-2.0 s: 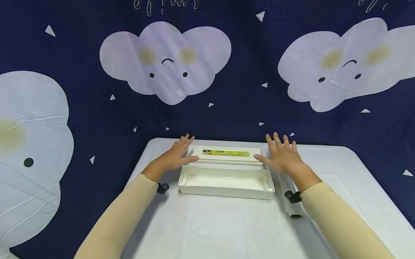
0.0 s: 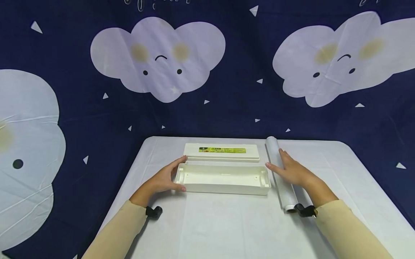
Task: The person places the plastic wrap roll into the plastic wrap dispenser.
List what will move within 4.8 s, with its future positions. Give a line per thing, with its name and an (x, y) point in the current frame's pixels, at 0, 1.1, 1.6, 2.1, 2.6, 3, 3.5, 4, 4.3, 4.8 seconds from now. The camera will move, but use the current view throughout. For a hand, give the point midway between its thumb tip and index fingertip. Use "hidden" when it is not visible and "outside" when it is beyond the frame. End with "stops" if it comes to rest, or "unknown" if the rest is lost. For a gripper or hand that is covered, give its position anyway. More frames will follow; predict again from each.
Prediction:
plastic wrap roll: (280, 172) (281, 172) (280, 172) (281, 172) (281, 172) (281, 172) (282, 170) (282, 164) (279, 163) (277, 162)
right hand: (275, 156) (278, 164) (279, 165) (279, 166) (280, 166) (281, 166) (283, 165) (281, 159) (278, 158) (277, 157)

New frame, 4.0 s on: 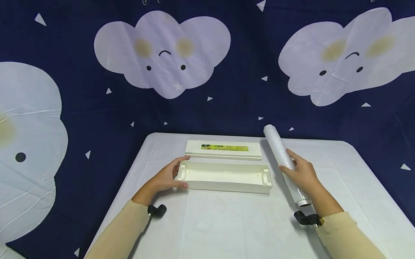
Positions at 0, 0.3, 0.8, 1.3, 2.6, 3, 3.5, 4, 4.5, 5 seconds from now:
plastic wrap roll: (285, 163) (282, 162) (281, 161) (280, 160) (273, 161) (269, 162) (267, 162) (266, 162) (262, 164) (257, 165)
right hand: (285, 158) (281, 157) (280, 156) (281, 154) (272, 157) (267, 158) (265, 160) (264, 160) (260, 162) (255, 164)

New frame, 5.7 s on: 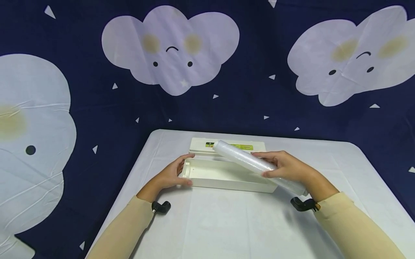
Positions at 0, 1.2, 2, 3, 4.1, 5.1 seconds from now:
plastic wrap roll: (259, 166) (251, 169) (243, 170) (237, 170) (230, 172) (229, 172)
right hand: (258, 165) (250, 169) (243, 170) (237, 171) (229, 172) (228, 172)

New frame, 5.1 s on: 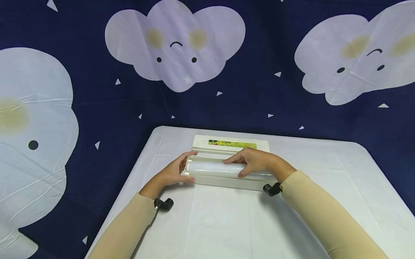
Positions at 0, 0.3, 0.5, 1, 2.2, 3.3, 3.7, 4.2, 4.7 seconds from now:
right hand: (232, 171) (232, 171) (232, 171) (232, 172) (238, 168) (268, 162) (270, 169) (272, 172) (272, 173)

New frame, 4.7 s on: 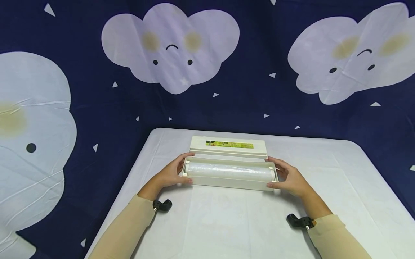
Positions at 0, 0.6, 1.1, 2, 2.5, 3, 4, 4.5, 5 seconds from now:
left hand: (194, 168) (192, 158) (188, 138) (192, 141) (198, 143) stops
right hand: (269, 172) (269, 171) (269, 171) (269, 171) (269, 171) (269, 171) (269, 171) (279, 152) (269, 145)

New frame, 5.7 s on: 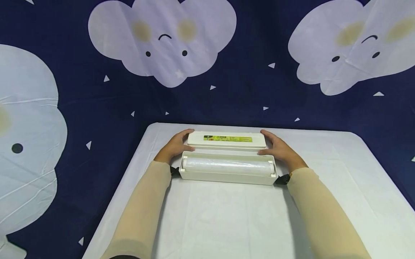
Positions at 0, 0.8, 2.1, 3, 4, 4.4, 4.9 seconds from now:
white dispenser lid with yellow-green label: (227, 140) (227, 139) (226, 138) (227, 140) (228, 151) (228, 155) (229, 160)
left hand: (194, 140) (194, 140) (192, 138) (190, 139) (188, 149) (187, 155) (188, 159)

